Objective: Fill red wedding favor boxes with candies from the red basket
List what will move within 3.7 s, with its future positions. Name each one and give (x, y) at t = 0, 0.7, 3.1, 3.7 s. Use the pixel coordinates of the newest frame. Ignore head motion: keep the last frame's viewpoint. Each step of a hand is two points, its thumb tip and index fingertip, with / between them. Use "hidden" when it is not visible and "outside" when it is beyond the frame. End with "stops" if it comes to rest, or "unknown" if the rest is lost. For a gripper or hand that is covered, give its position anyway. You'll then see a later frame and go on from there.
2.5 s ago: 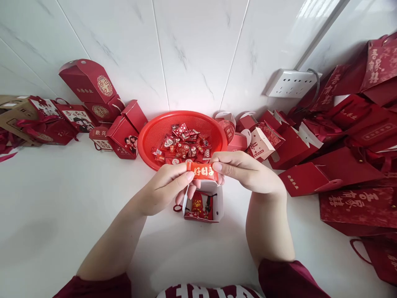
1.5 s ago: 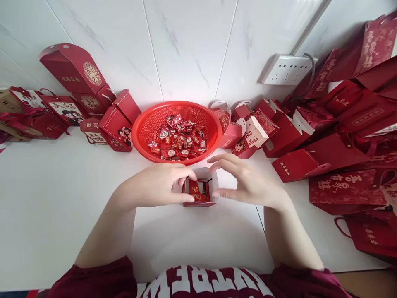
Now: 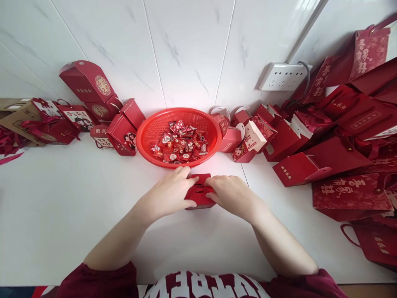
red favor box with gold emblem and cord handle: (200, 191) (183, 206) (61, 135) hidden
left hand: (199, 203)/(202, 184) (183, 221)/(185, 194) (63, 134)/(36, 128) unknown
right hand: (211, 191)/(212, 194) (224, 190)/(220, 182) (178, 206)/(167, 195) (178, 206)/(167, 196)

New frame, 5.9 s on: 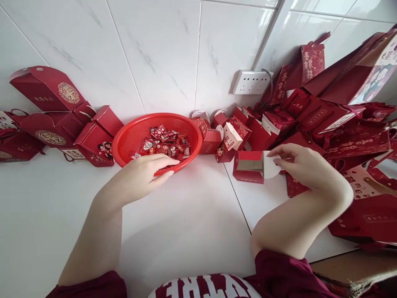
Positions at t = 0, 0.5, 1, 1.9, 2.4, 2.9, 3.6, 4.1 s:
red favor box with gold emblem and lettering: (252, 166) (188, 203) (178, 197) (172, 210) (165, 213) (167, 209) (169, 204) (169, 204)
red candy with round white label: hidden hidden hidden hidden hidden hidden (170, 168) (157, 157)
left hand: (172, 170)/(179, 162) (186, 198)/(186, 186) (163, 182)/(155, 193) (138, 165)/(134, 169) (167, 210)/(169, 215) unknown
right hand: (278, 160)/(270, 157) (200, 182)/(196, 188) (197, 179)/(197, 182) (188, 228)/(163, 196) (168, 164)/(166, 159) (155, 175)/(151, 169) (156, 178)/(161, 172) (159, 157)/(154, 161)

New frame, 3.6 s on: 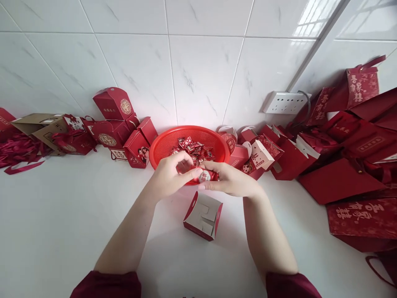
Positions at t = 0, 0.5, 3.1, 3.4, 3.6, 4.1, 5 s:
red candy with round white label: (205, 175) (197, 164) (203, 215) stops
red snack packet with black characters: hidden hidden hidden hidden (208, 152) (206, 165) (209, 165)
right hand: (200, 183)/(200, 178) (206, 165)/(199, 168) (201, 155)/(202, 153) (200, 152)/(202, 152) (207, 149)/(205, 151) (220, 169)/(220, 159) (223, 155)/(228, 170)

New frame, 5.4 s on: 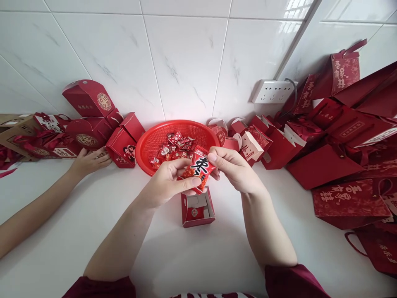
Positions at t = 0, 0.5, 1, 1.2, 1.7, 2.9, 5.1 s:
red snack packet with black characters: (198, 169) (194, 168) (184, 158) (182, 153) (191, 151) (199, 207) (199, 207)
left hand: (202, 179)/(205, 171) (200, 171)/(204, 166) (193, 160)/(195, 155) (190, 157)/(188, 161) (187, 160)/(197, 151) (170, 160)/(170, 160) unknown
right hand: (209, 155)/(219, 172) (213, 149)/(214, 167) (203, 156)/(208, 166) (200, 162)/(202, 168) (190, 164)/(191, 149) (193, 158)/(194, 155) (209, 191)/(200, 197)

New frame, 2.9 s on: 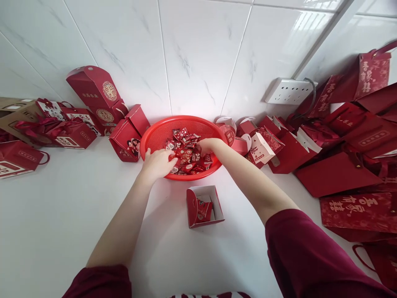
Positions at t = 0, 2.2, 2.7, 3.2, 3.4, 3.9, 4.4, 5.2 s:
right hand: (198, 156)/(199, 153) (220, 194)/(209, 200) outside unknown

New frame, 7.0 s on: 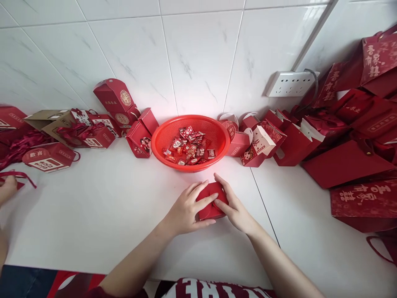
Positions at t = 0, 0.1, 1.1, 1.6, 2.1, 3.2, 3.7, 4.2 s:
red favor box with gold emblem and lettering: (211, 201) (204, 205) (123, 144) (124, 142) (124, 138) stops
pinkish-red favor box with double-happiness label: (239, 143) (239, 143) (239, 143) (239, 143) (239, 143) (236, 144) (253, 129) (225, 191)
left hand: (213, 223)/(217, 195) (203, 222)/(208, 197) (132, 143)/(130, 137) (134, 140)/(132, 135) (123, 120)/(116, 114) unknown
right hand: (217, 199)/(216, 176) (214, 202)/(214, 178) (213, 195)/(211, 183) (213, 194)/(210, 184) (224, 186)/(218, 177) (232, 138)/(229, 137) (271, 121)/(266, 114) (233, 182)/(229, 184)

